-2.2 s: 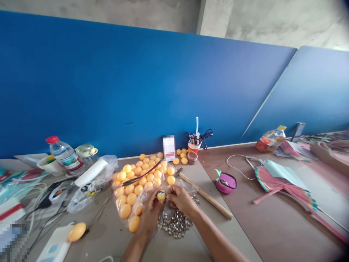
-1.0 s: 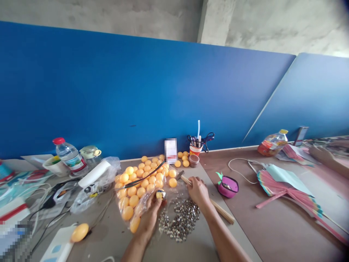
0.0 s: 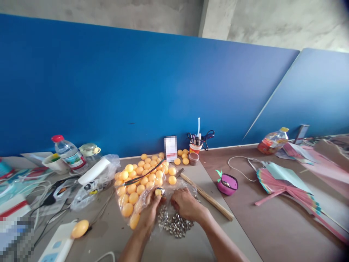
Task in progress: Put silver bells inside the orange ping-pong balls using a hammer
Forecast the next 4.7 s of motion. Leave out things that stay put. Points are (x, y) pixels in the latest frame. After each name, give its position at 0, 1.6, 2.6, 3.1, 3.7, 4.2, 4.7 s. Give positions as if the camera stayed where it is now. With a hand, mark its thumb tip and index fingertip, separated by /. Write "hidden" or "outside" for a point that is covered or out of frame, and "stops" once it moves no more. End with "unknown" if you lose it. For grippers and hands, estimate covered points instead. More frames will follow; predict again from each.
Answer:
left hand: (158, 193)/(157, 187) (166, 197)/(164, 190) unknown
right hand: (177, 204)/(173, 208) (171, 200)/(167, 201) (171, 199)/(168, 200) (171, 199)/(170, 197) (171, 193)/(172, 192) (190, 181)/(188, 178) (192, 183)/(189, 180)

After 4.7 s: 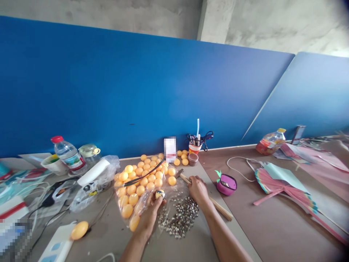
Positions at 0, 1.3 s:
wooden-handled hammer: (205, 196) (187, 197)
right hand: (192, 184)/(189, 181) (177, 191)/(174, 198)

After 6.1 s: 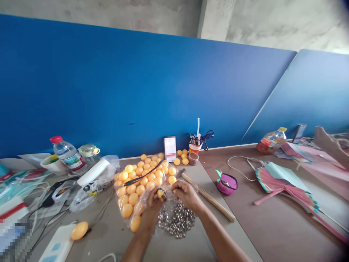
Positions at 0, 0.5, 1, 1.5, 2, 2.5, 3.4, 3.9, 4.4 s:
left hand: (165, 196)/(161, 188) (167, 197)/(163, 188) (167, 198)/(163, 188) (168, 199)/(165, 189) (167, 200)/(164, 189) (166, 202)/(164, 190) (164, 203)/(164, 191) (165, 203)/(164, 191) (166, 199)/(163, 190)
right hand: (176, 193)/(172, 192) (171, 194)/(170, 193) (170, 197)/(169, 196) (168, 198)/(166, 198) (170, 199)/(168, 200) (171, 200)/(170, 199) (172, 200)/(171, 199) (172, 199)/(172, 198) (176, 187)/(176, 187)

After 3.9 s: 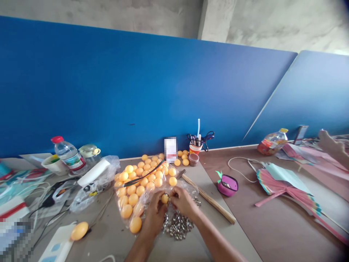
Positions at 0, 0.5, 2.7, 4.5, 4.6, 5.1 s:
left hand: (165, 204)/(165, 192) (166, 200)/(163, 191) (163, 198)/(159, 189) (166, 201)/(164, 191) stops
right hand: (173, 200)/(172, 199) (176, 187)/(176, 188) (176, 205)/(173, 206) (170, 199)/(168, 200) stops

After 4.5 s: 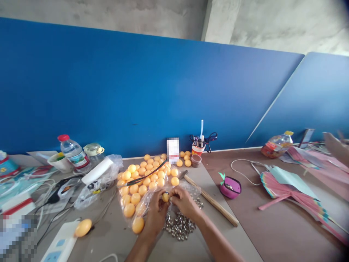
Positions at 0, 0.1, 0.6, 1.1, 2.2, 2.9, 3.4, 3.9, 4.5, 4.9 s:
small silver bell: hidden hidden hidden hidden hidden hidden (175, 192) (170, 196) stops
right hand: (172, 200)/(170, 200) (173, 200)/(170, 200) (174, 201)/(172, 202) (174, 201)/(172, 201) (179, 202)/(177, 202) (179, 208)/(176, 210) (174, 195)/(177, 195) (173, 199)/(172, 197) (173, 203)/(170, 203) (173, 202)/(171, 203)

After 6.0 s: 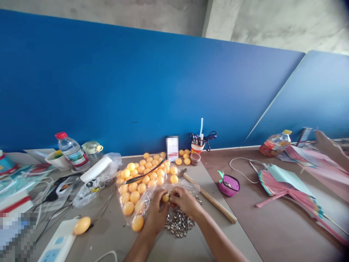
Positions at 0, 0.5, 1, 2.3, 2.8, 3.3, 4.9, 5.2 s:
orange ping-pong ball: (166, 198) (165, 198) (162, 194) stops
wooden-handled hammer: (208, 196) (208, 196) (208, 196) (193, 195) (191, 199) (198, 190) (207, 196) (207, 196)
left hand: (167, 202)/(168, 192) (167, 203)/(169, 193) (164, 193)/(163, 190) (164, 194)/(159, 188) (163, 193)/(158, 189) (164, 193)/(160, 189) (163, 197)/(160, 188) (164, 197)/(160, 188)
right hand: (169, 199)/(172, 200) (167, 198)/(172, 198) (185, 178)/(185, 179) (182, 189)/(182, 197) (181, 191)/(181, 199) (186, 181)/(183, 184) (177, 205)/(173, 203) (176, 202)/(175, 206)

